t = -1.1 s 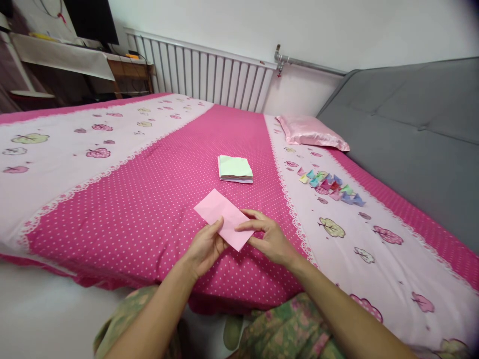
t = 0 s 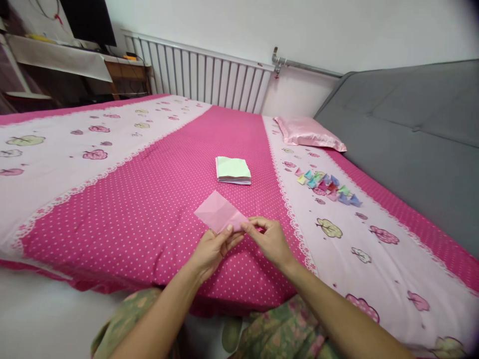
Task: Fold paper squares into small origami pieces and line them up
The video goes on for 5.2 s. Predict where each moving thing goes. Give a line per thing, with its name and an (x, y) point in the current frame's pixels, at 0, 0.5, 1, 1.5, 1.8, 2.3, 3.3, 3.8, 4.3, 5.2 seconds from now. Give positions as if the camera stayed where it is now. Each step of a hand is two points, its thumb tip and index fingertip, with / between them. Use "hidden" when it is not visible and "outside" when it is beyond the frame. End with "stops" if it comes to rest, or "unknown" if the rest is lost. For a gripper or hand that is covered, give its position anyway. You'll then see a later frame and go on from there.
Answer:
pink origami paper: (220, 213) (223, 212) (233, 216) (233, 218) (237, 224) (239, 221) (239, 212) (237, 218) (243, 235) (236, 239)
left hand: (235, 226)/(242, 224) (232, 223)/(236, 221) (235, 226)/(240, 233) (236, 227)/(238, 231) (235, 235)/(230, 210) (229, 234)/(229, 222) (233, 233)/(226, 213) (238, 231)/(239, 231) (240, 243)/(241, 245) (237, 236)/(236, 239)
right hand: (244, 224)/(242, 230) (241, 228)/(248, 220) (241, 229)/(242, 224) (246, 221)/(245, 220) (251, 223)/(248, 219) (254, 226)/(246, 220) (251, 221)/(248, 219) (241, 228)/(241, 226) (256, 215)/(253, 204) (242, 241)/(236, 224)

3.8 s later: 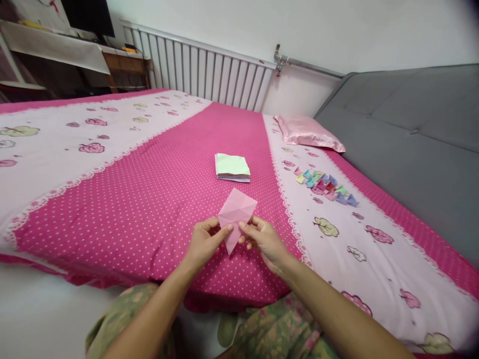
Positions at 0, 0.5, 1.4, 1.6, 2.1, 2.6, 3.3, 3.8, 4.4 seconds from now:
pink origami paper: (236, 214) (241, 231) (233, 235) (234, 237) (228, 254) (229, 243) (224, 227) (231, 228) (235, 232)
left hand: (236, 228)/(237, 227) (238, 239)/(239, 242) (235, 233)/(234, 235) (236, 234)/(235, 237) (236, 234)/(235, 238) (231, 224)/(228, 232) (215, 214)/(218, 217) (222, 216)/(224, 221) (227, 217)/(229, 222)
right hand: (239, 224)/(239, 222) (255, 212)/(252, 201) (240, 238)/(234, 220) (239, 237)/(233, 234) (236, 242)/(254, 249) (243, 232)/(246, 247) (242, 230)/(238, 221) (248, 217)/(239, 220) (240, 227)/(236, 220)

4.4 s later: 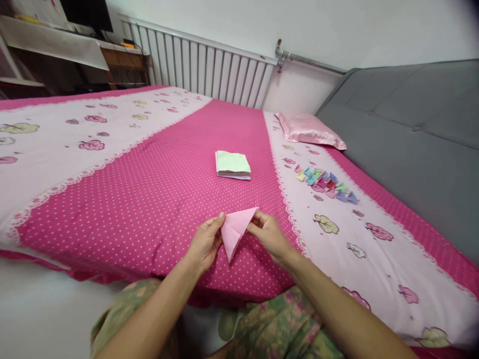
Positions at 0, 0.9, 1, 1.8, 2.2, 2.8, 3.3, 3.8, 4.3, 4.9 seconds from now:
pink origami paper: (235, 228) (249, 227) (251, 224) (238, 231) (241, 229) (245, 229) (256, 225) (252, 219) (251, 221) (244, 222)
left hand: (227, 214)/(229, 219) (243, 230)/(241, 225) (249, 236)/(244, 221) (230, 232)/(235, 211) (244, 236)/(242, 214) (251, 234)/(239, 210) (256, 241)/(245, 212) (252, 238)/(243, 210) (257, 246)/(247, 216) (246, 235)/(235, 215)
right hand: (240, 223)/(237, 217) (245, 232)/(238, 229) (248, 229)/(240, 226) (248, 226)/(237, 210) (248, 227)/(239, 214) (248, 221)/(244, 217) (247, 221)/(246, 221) (246, 217)/(250, 219) (254, 213)/(251, 208) (247, 219)/(240, 208)

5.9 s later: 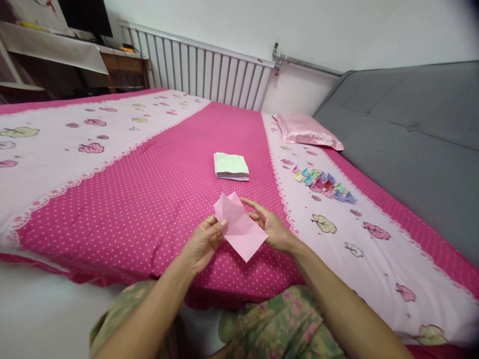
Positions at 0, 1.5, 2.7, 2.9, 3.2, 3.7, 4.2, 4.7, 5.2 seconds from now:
pink origami paper: (239, 225) (225, 216) (225, 211) (225, 212) (223, 210) (221, 207) (235, 213) stops
left hand: (229, 222)/(230, 214) (215, 211)/(221, 210) (238, 225)/(243, 226) (238, 224)/(244, 227) (234, 220)/(239, 222) (230, 217)/(236, 220) (239, 225)/(241, 236) (233, 222)/(232, 224) (230, 228)/(231, 213)
right hand: (243, 236)/(240, 200) (237, 239)/(237, 233) (240, 221)/(248, 227) (240, 222)/(251, 217) (242, 221)/(247, 214) (245, 219)/(243, 209) (243, 219)/(246, 228) (243, 217)/(247, 230) (243, 225)/(240, 204)

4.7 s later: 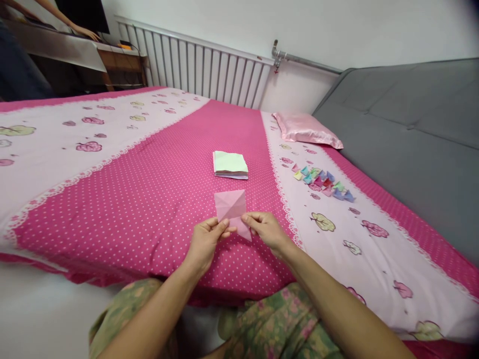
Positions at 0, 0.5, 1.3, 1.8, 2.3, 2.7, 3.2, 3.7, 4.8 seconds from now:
pink origami paper: (233, 211) (234, 214) (233, 209) (232, 208) (230, 211) (224, 206) (221, 209) (231, 230) (234, 232)
left hand: (232, 221)/(231, 222) (229, 227)/(230, 211) (231, 226)/(231, 216) (232, 222)/(231, 215) (232, 222)/(234, 222) (225, 214)/(226, 217) (219, 212)/(220, 220) unknown
right hand: (242, 216)/(246, 228) (242, 223)/(239, 203) (244, 214)/(243, 223) (241, 219)/(247, 207) (239, 222)/(242, 221) (244, 215)/(245, 212) stops

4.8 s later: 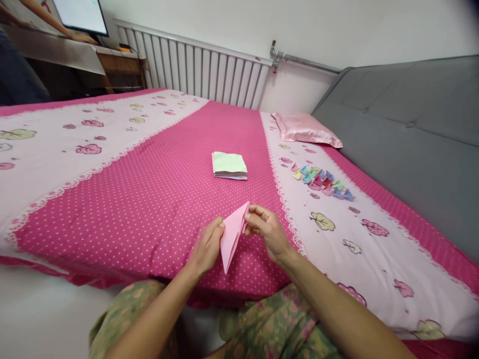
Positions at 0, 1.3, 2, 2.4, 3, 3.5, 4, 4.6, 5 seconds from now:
left hand: (223, 225)/(227, 233) (239, 231)/(242, 219) (224, 239)/(236, 229) (226, 235)/(234, 220) (231, 237)/(234, 217) (237, 234)/(236, 218) (229, 233)/(227, 219) (228, 232)/(231, 215) (221, 238)/(231, 224)
right hand: (244, 215)/(241, 213) (245, 228)/(235, 222) (235, 232)/(230, 222) (240, 222)/(234, 226) (242, 227)/(234, 219) (241, 224)/(238, 215) (239, 235)/(227, 221) (244, 225)/(239, 211) (243, 225)/(240, 203)

